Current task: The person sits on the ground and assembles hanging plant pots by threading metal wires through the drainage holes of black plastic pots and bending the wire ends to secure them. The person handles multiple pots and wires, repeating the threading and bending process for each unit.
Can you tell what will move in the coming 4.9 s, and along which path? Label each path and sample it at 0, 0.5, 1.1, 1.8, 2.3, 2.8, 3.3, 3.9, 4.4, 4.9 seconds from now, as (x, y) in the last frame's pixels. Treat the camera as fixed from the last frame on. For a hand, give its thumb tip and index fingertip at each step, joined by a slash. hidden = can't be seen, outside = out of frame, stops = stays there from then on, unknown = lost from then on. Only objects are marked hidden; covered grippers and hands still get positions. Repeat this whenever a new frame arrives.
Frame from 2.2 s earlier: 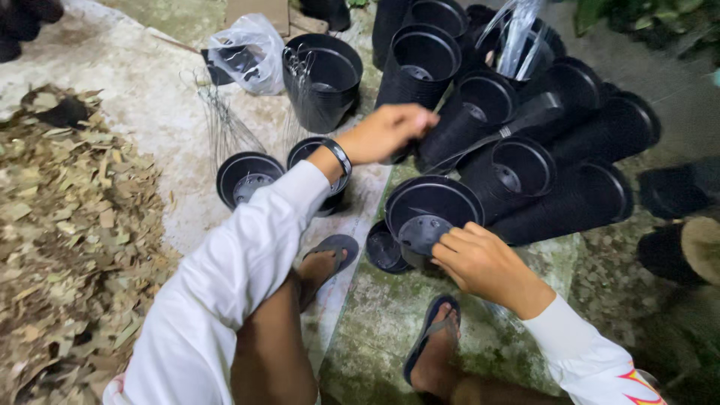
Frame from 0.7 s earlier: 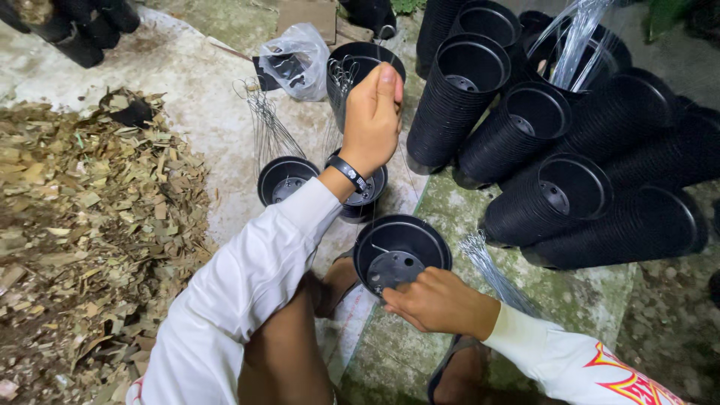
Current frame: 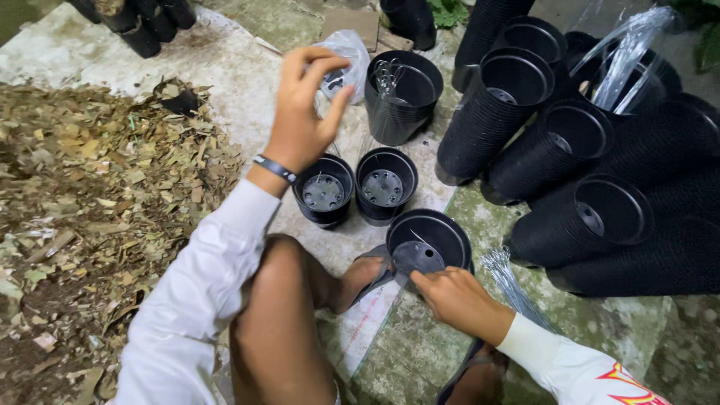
black plastic pot with wire hanger: (429, 247) (339, 189) (318, 180) stops
bundle of metal wire hangers: (513, 289) (513, 289) (513, 289) (513, 289) (513, 289) (513, 289) (538, 308) (534, 271) (517, 232) (510, 244)
left hand: (353, 96)/(348, 66) (318, 107)/(318, 76) (306, 96)/(304, 85) (308, 95)/(300, 87) (284, 91)/(277, 51) (438, 213)/(452, 187) (440, 213)/(447, 194) (458, 232)/(466, 216) (489, 242)/(482, 235) (449, 132)/(449, 139)
right hand: (425, 295)/(417, 280) (336, 232)/(327, 224) (305, 215)/(303, 211) (298, 216)/(309, 215) (343, 264)/(343, 249) (503, 311)/(523, 295) (498, 302)/(517, 292) (514, 279)/(521, 269) (494, 247)/(490, 242) (491, 258)/(487, 255)

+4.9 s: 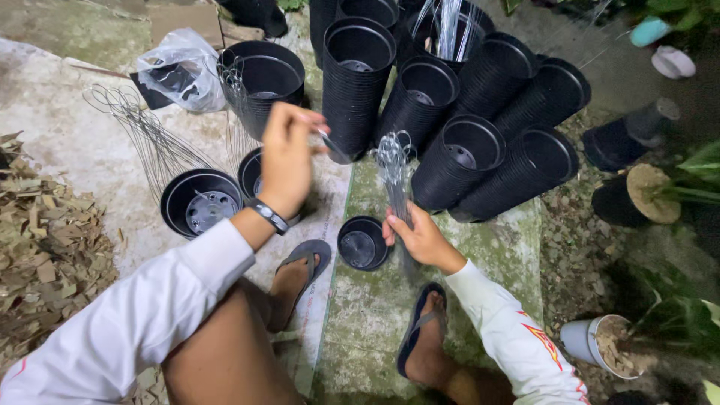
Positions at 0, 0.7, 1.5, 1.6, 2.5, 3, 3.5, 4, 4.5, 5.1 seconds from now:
bundle of metal wire hangers: (398, 200) (432, 238) (433, 255) stops
single metal wire hanger: (331, 144) (336, 136) (415, 206) (419, 206) (370, 205) (406, 100) (411, 61) (398, 65) (382, 87) (356, 117)
left hand: (305, 116)/(308, 122) (331, 139)/(335, 115) (407, 209)/(412, 209) (407, 210)/(411, 211) (400, 214)/(403, 205) (447, 183)/(452, 177) (448, 137)/(450, 141) (417, 96)/(419, 99) (383, 85)/(387, 89) (326, 72)/(330, 74)
right hand: (391, 218)/(388, 216) (430, 244)/(443, 217) (438, 195)/(424, 192) (441, 199)/(426, 196) (465, 216)/(459, 212) (508, 186)/(506, 175) (468, 167)/(469, 154) (431, 142)/(439, 125) (414, 153)/(410, 135) (402, 185)/(393, 164)

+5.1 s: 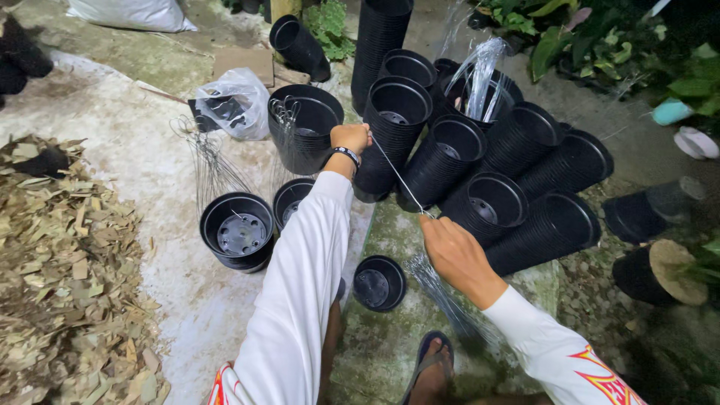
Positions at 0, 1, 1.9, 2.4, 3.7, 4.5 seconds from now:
single metal wire hanger: (390, 166) (411, 172) (459, 228) (451, 233) (445, 222) (446, 220)
left hand: (367, 124)/(370, 126) (367, 106)/(369, 106) (451, 227)/(450, 225) (444, 237)/(445, 235) (431, 224)/(436, 221) (421, 219)/(424, 219)
right hand: (430, 235)/(424, 215) (470, 248)/(467, 235) (469, 241)/(479, 216) (454, 242)/(457, 239) (445, 224)/(444, 222) (465, 223)/(466, 227)

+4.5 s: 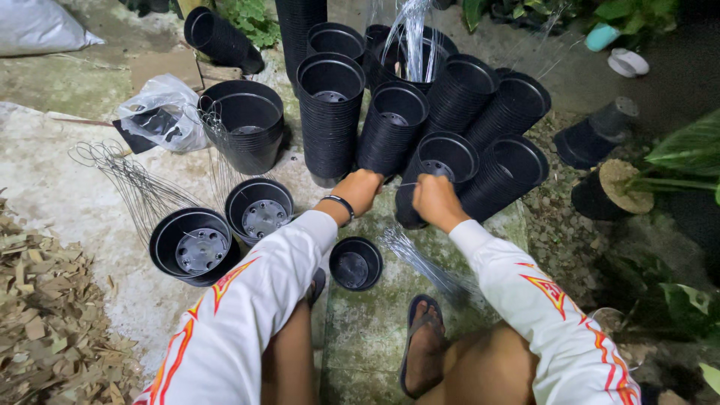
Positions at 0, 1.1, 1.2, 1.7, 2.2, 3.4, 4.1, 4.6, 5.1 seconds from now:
single metal wire hanger: (399, 185) (402, 192) (402, 194) (391, 181) (404, 201) (404, 197) (401, 203) stops
left hand: (375, 189)/(378, 188) (375, 165)/(375, 140) (374, 163)/(373, 137) (389, 172)/(393, 162) (404, 185)/(409, 173) (405, 193)/(408, 187) (400, 197)/(399, 198) (397, 201)/(397, 201) (395, 200)/(391, 197)
right hand: (417, 184)/(420, 188) (443, 235)/(442, 244) (437, 237)/(436, 247) (417, 222)/(417, 215) (406, 205)/(403, 202) stops

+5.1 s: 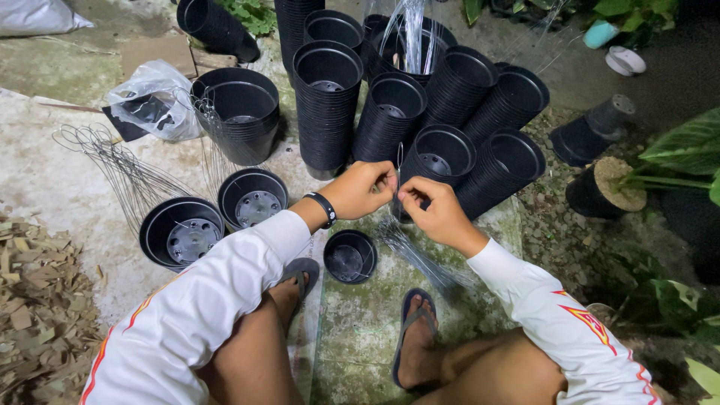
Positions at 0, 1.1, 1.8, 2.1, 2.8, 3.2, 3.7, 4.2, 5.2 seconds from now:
single metal wire hanger: (396, 195) (400, 189) (396, 192) (394, 193) (401, 182) (405, 188) (405, 187) (351, 154) (346, 156)
left hand: (393, 190)/(390, 187) (403, 180)/(400, 183) (403, 178)/(401, 179) (400, 177)/(390, 183) (403, 183)/(398, 180) (413, 191)/(409, 198) (411, 186)/(407, 194) (334, 122)/(337, 126) (318, 117)/(320, 125)
right hand: (401, 196)/(401, 197) (400, 196)/(397, 197) (399, 197)/(396, 201) (401, 196)/(396, 202) (408, 182)/(406, 175) (414, 182)/(411, 183) (413, 179)/(411, 177) (408, 217)/(398, 214) (409, 240)/(403, 230)

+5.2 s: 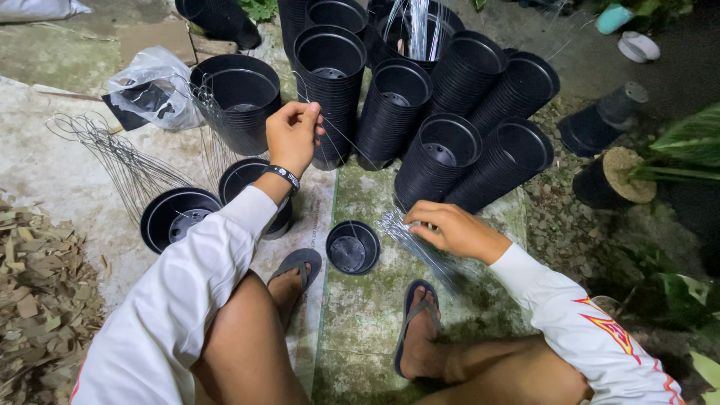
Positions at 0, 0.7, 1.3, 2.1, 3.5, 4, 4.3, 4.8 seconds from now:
single metal wire hanger: (347, 146) (346, 148) (365, 150) (411, 181) (457, 195) (444, 192) (446, 188) (451, 192)
left hand: (317, 105)/(320, 114) (315, 107)/(317, 118) (359, 131)/(363, 127) (408, 182)/(409, 176) (386, 212)/(388, 229) (354, 208)/(351, 206) (345, 193)/(340, 188) (343, 212)/(347, 207)
right hand: (411, 233)/(405, 224) (416, 222)/(416, 216) (416, 206)/(413, 189) (417, 178)/(418, 178) (499, 174)/(495, 181) (486, 183)/(485, 191) (486, 183)/(486, 191) (502, 173)/(499, 179)

